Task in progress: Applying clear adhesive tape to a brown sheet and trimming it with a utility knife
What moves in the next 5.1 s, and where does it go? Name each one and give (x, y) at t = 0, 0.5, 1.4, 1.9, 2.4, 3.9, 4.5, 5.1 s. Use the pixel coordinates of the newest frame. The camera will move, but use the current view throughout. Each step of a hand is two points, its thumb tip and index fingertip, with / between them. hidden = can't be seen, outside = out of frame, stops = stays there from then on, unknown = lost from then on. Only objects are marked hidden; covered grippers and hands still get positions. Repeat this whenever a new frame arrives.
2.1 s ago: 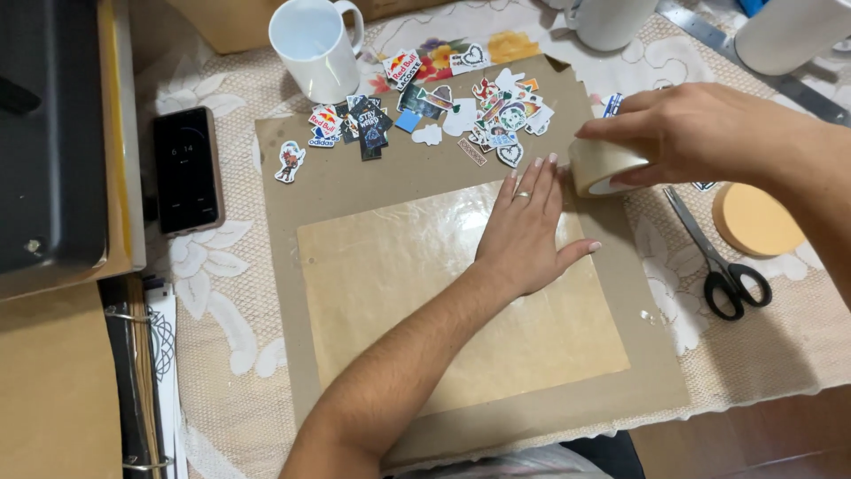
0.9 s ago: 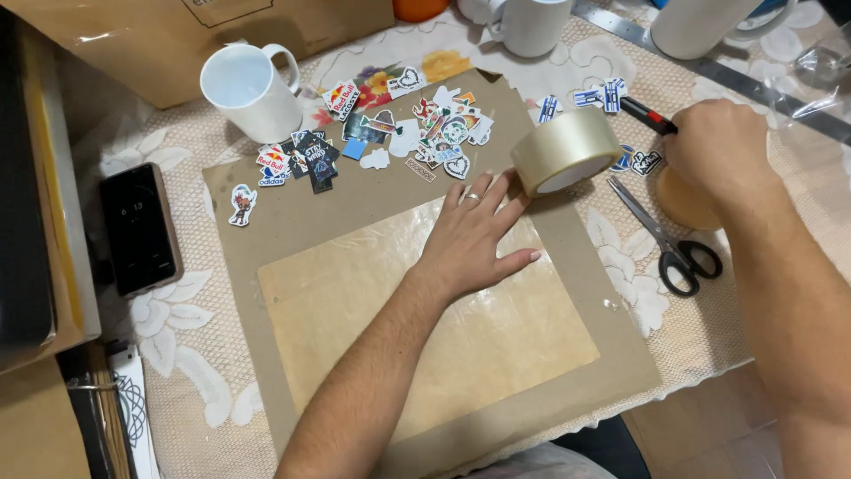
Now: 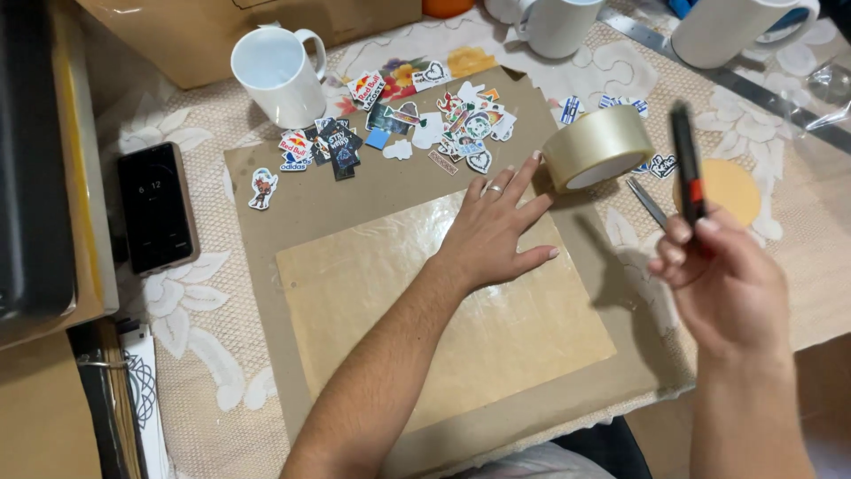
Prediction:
roll of clear packing tape: (598, 149) (598, 149) (598, 149) (598, 149) (598, 149) (598, 149) (600, 143) (642, 130)
black and red utility knife: (691, 180) (622, 227) (601, 221) (607, 228) (585, 230) (653, 259) (652, 106) (756, 80)
left hand: (558, 252)/(548, 206) (555, 253)/(542, 197) (558, 251)/(538, 190) (556, 252)/(538, 191) (547, 243)/(536, 191) (546, 241)/(534, 198) (547, 240)/(536, 197) (556, 216)/(535, 159)
right hand: (704, 226)/(695, 205) (650, 228)/(597, 242) (615, 230)/(578, 226) (611, 234)/(582, 239) (592, 256)/(595, 211) (652, 279)/(651, 234) (625, 162)/(605, 99) (684, 156)/(688, 81)

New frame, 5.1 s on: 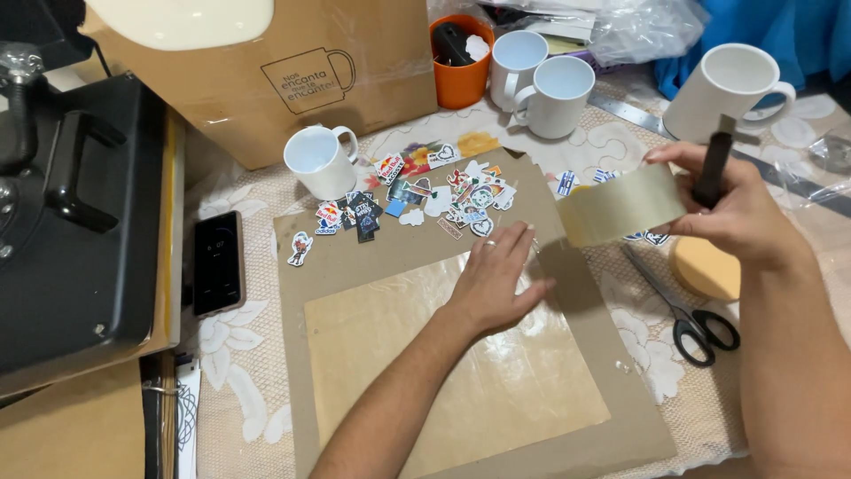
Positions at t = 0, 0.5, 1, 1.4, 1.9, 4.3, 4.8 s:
roll of clear packing tape: (621, 206) (572, 265) (555, 280) (553, 285) (511, 352) (575, 279) (631, 245)
black and red utility knife: (714, 166) (679, 236) (649, 262) (647, 269) (569, 367) hidden hidden
left hand: (547, 281)/(529, 229) (486, 267)/(509, 269) (484, 284)/(489, 280) (484, 285)/(490, 281) (450, 335)/(453, 334) (275, 364)/(270, 358) (298, 365)/(274, 349)
right hand: (659, 230)/(655, 166) (614, 284)/(613, 228) (595, 303)/(589, 248) (589, 307)/(586, 255) (542, 388)/(527, 332) unknown

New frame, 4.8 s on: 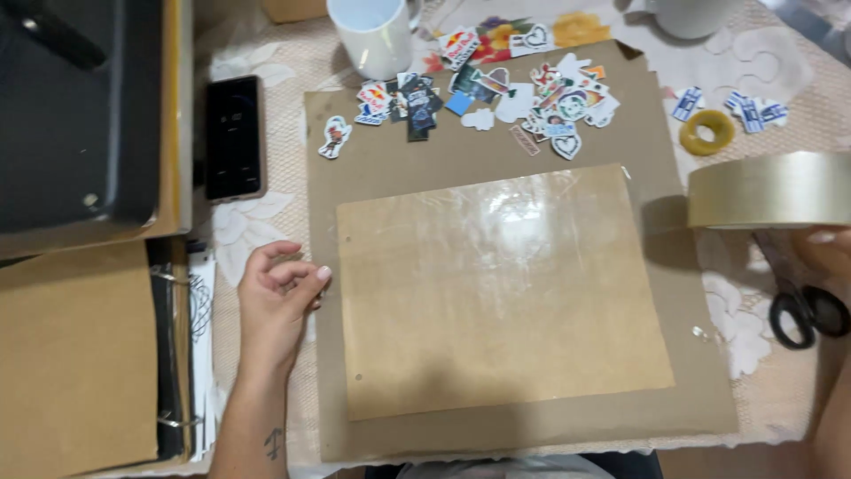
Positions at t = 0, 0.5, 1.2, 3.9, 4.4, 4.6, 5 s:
roll of clear packing tape: (771, 192) (746, 204) (748, 210) (698, 210) (715, 203) (721, 201) (732, 196)
black and red utility knife: hidden outside hidden hidden hidden hidden (806, 164)
left hand: (327, 271)/(299, 248) (330, 267)/(302, 249) (334, 262)/(304, 245) (340, 266)/(312, 243) (408, 298)/(356, 240) (441, 299)/(373, 236) (567, 307)/(502, 216)

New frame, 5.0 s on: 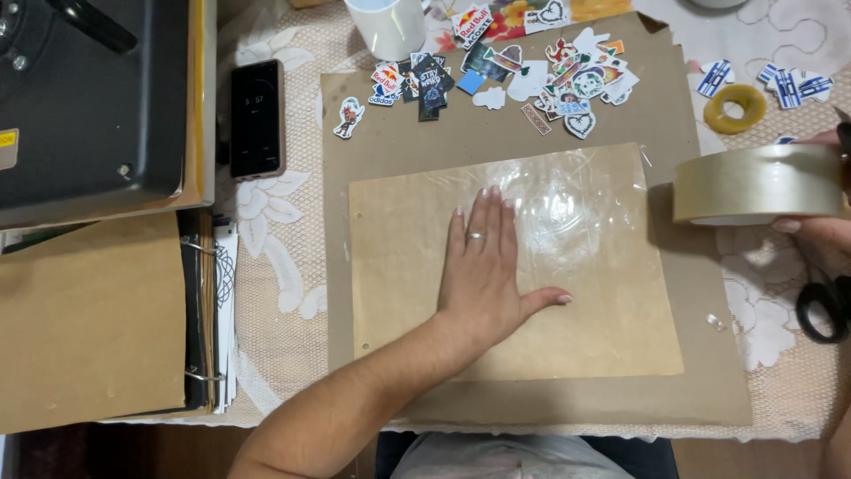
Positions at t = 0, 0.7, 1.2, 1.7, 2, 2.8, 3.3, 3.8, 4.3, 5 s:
roll of clear packing tape: (758, 185) (755, 183) (764, 177) (759, 179) (759, 179) (759, 179) (770, 178) outside (819, 138) (675, 210)
black and red utility knife: (844, 149) outside outside (794, 251) (683, 239) (680, 251) outside outside outside (842, 132)
left hand: (571, 296)/(508, 202) (683, 303)/(636, 189) (651, 307)/(661, 207) (636, 299)/(656, 223) (630, 300)/(651, 234) (628, 299)/(650, 232) (628, 297)/(654, 228) (681, 293)/(665, 193) (467, 252)/(419, 191) (523, 231)/(571, 226)
right hand: (779, 226)/(803, 146) (776, 220)/(799, 146) (806, 202)/(815, 128) (788, 303)/(833, 231) (688, 307)/(690, 252) (687, 309)/(691, 265) (804, 235)/(845, 126) outside (844, 174)/outside (710, 217)/(754, 146)

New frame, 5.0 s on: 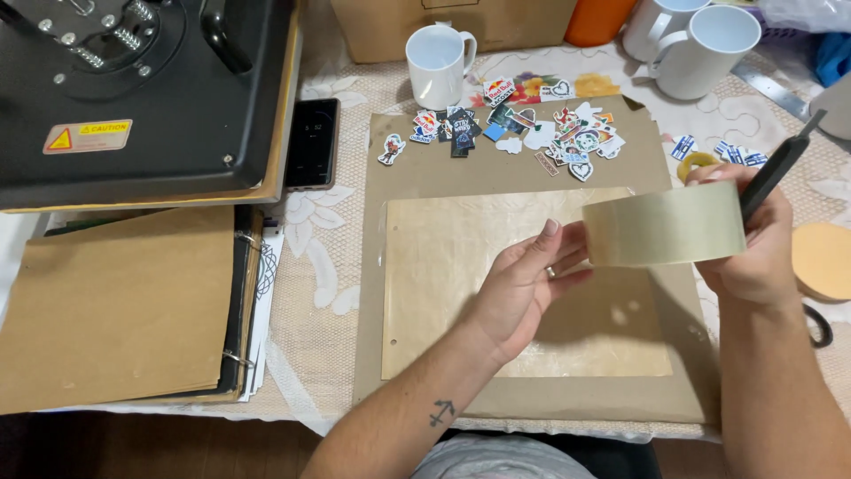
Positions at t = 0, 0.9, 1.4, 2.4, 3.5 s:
roll of clear packing tape: (664, 225) (627, 252) (645, 274) (650, 265) (744, 266)
black and red utility knife: (774, 173) (710, 237) (693, 252) (723, 252) (818, 261)
left hand: (555, 226)/(588, 229) (520, 245)/(517, 248) (480, 275)/(478, 275) (421, 261)/(420, 260) (361, 270)/(358, 267)
right hand: (689, 232)/(717, 182) (666, 278)/(673, 213) (697, 303)/(679, 243) (685, 295)/(684, 243) (763, 274)/(786, 234)

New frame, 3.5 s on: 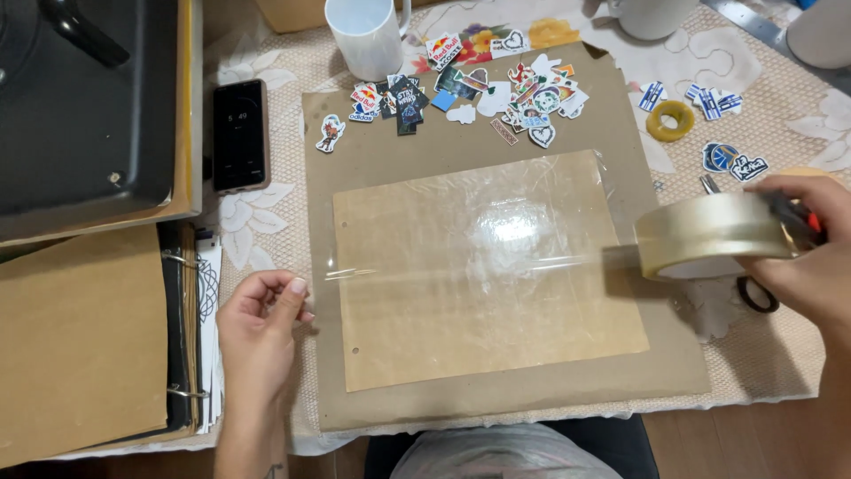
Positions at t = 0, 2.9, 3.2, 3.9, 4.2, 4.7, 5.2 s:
roll of clear packing tape: (715, 236) (676, 242) (703, 241) (698, 242) (720, 254) (711, 242) (704, 235)
black and red utility knife: (794, 218) hidden (776, 235) (775, 239) (789, 241) (761, 230) (750, 222)
left hand: (304, 285)/(300, 282) (339, 290)/(338, 290) (340, 294)/(338, 296) (330, 297)/(332, 302) (321, 299)/(324, 304) (334, 297)/(335, 302) (335, 296)/(335, 304)

